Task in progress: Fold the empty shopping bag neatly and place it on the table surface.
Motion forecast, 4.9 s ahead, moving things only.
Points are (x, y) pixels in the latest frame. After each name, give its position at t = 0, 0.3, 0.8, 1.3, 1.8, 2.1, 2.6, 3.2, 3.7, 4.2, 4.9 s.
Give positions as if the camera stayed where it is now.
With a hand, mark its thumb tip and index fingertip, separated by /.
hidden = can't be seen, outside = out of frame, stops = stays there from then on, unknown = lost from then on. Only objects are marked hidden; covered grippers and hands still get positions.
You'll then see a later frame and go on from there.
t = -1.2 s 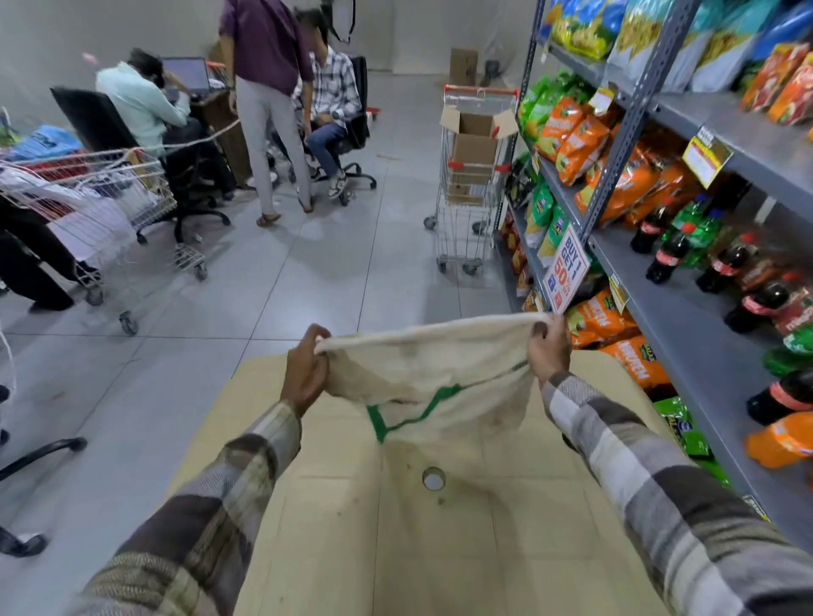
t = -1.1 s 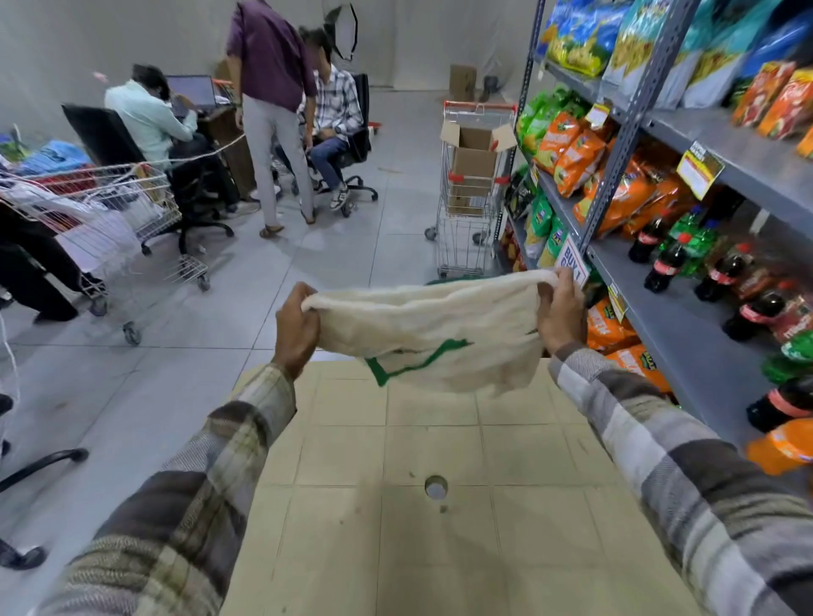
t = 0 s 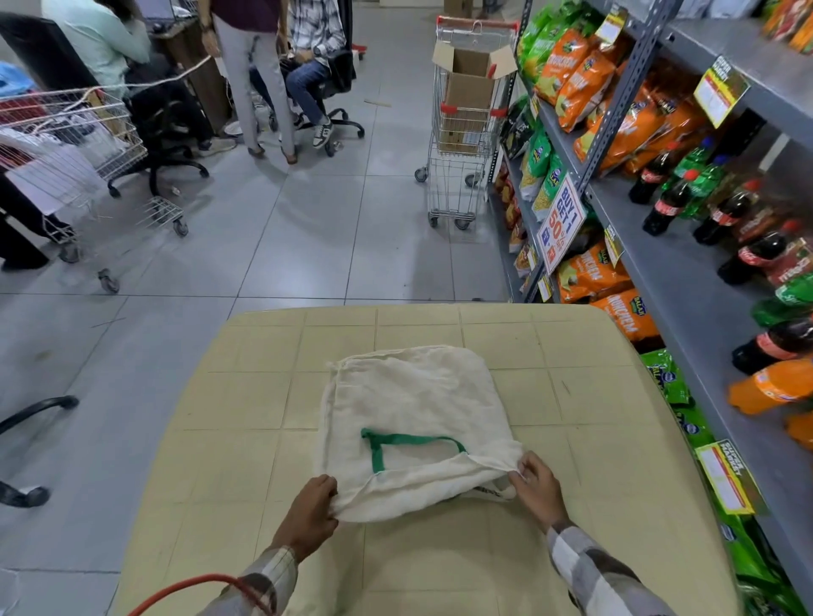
cream cloth bag with green handles: (417, 429) (416, 432) (420, 424) (405, 316) (417, 428) (430, 437) (429, 454) (428, 460) (439, 412) (438, 400) (394, 387)
left hand: (333, 520)/(331, 507) (348, 520)/(332, 506) (297, 409)/(294, 400) (258, 313)/(255, 304) (309, 508)/(303, 505) (287, 508)/(293, 508) (284, 587)/(320, 548) (320, 593)/(323, 580) (347, 388)/(338, 405) (379, 396)/(380, 378) (348, 377)/(372, 390)
right hand: (512, 481)/(522, 480) (502, 476)/(507, 457) (520, 416)/(542, 411) (529, 313)/(537, 289) (513, 497)/(520, 487) (563, 503)/(565, 498) (548, 520)/(545, 513) (538, 554)/(520, 539) (551, 413)/(546, 410) (501, 383)/(524, 379) (360, 389)/(360, 374)

